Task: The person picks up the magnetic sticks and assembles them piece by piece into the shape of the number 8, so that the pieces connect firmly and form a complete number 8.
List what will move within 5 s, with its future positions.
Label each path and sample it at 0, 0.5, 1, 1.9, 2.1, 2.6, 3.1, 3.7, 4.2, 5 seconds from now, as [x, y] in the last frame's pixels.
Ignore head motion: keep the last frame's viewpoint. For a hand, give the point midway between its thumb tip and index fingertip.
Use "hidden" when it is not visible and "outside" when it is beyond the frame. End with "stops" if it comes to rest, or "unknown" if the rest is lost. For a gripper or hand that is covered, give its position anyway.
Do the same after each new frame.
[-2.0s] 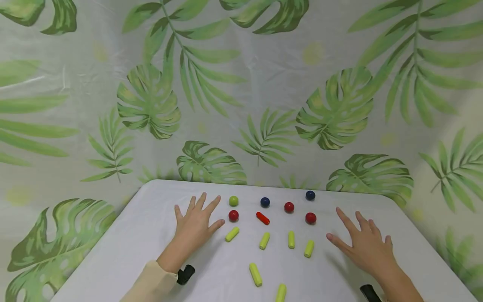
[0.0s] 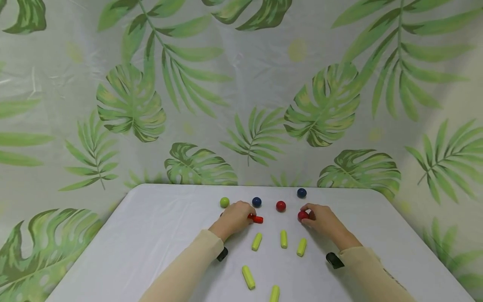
red magnetic stick: [256, 219] [261, 217] [266, 218] [270, 219] [270, 218] [270, 215] [271, 217] [273, 218] [277, 218] [277, 219]
red magnetic ball: [303, 216] [298, 217] [290, 219] [287, 222] [286, 222] [284, 219] [282, 219] [284, 219] [288, 218] [290, 220]
left hand: [257, 218] [263, 217] [267, 218] [271, 218] [271, 218] [270, 216] [271, 217] [273, 219] [278, 212] [279, 200]
right hand: [304, 216] [301, 217] [292, 219] [289, 223] [289, 222] [286, 220] [285, 220] [286, 219] [290, 219] [293, 220]

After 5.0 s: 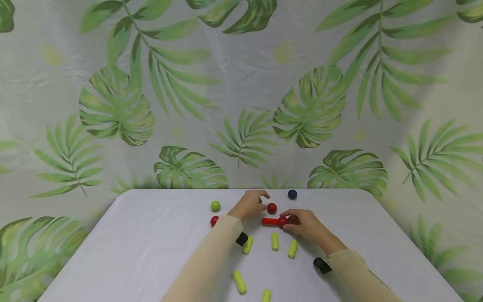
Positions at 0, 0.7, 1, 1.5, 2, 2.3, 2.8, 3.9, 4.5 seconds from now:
red magnetic ball: [282, 222] [283, 222] [284, 222] [283, 221] [282, 220] [280, 218] [278, 219] [275, 217] [276, 215]
red magnetic ball: [272, 208] [272, 209] [271, 208] [267, 203] [258, 205] [253, 210] [250, 217] stops
left hand: [271, 203] [276, 207] [276, 208] [271, 203] [262, 204] [257, 210] [254, 216] [255, 214] [248, 213]
right hand: [285, 222] [285, 221] [285, 222] [284, 221] [283, 220] [281, 219] [279, 219] [277, 218] [276, 215]

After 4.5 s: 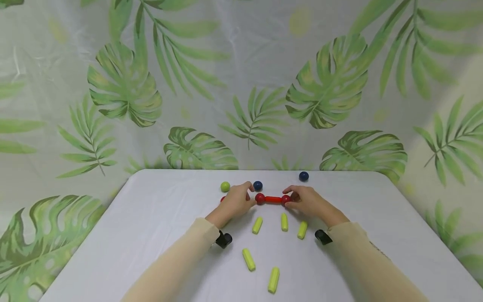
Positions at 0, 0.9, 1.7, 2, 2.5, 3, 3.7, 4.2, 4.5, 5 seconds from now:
yellow-green magnetic stick: [257, 225] [257, 227] [256, 225] [255, 214] [256, 211] stops
left hand: [258, 197] [261, 223] [260, 221] [258, 211] [259, 208] [261, 208] [260, 207] [260, 207] [257, 203] [246, 190]
right hand: [286, 199] [265, 198] stops

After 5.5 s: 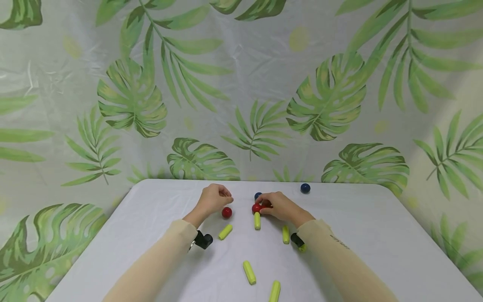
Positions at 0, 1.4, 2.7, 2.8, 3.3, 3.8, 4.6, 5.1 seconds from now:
red magnetic ball: [226, 212] [227, 212] [248, 226] [249, 228] [253, 232] stops
left hand: [235, 198] [233, 212] [252, 226] [253, 228] [257, 233] stops

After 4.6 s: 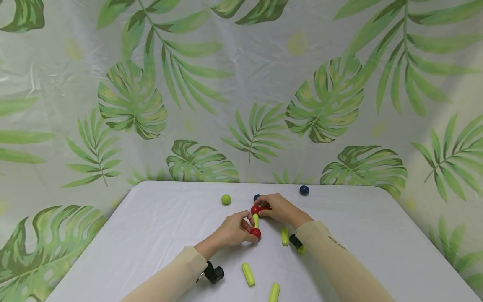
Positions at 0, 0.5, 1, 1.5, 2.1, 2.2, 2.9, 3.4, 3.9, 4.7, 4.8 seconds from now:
yellow-green magnetic stick: [285, 237] [285, 237] [285, 237] [285, 237] [285, 237] [285, 237] [284, 237] [284, 236] [281, 236] [269, 235] [269, 235]
right hand: [260, 210] [259, 210] [260, 210] [263, 209] [282, 223] [284, 226] [287, 237] [288, 238] [289, 238] [277, 235] [277, 235]

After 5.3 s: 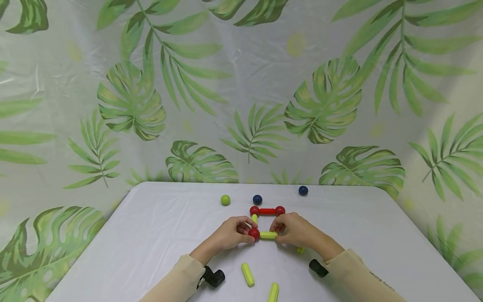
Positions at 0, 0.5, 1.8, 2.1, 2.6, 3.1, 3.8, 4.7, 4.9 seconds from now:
dark blue magnetic ball: [257, 200] [257, 200] [257, 200] [257, 200] [258, 201] [260, 200] [272, 202] [283, 226] [282, 230]
right hand: [276, 236] [276, 234] [263, 197] [261, 198] [261, 201] [262, 201] [275, 202] [285, 226] [285, 231]

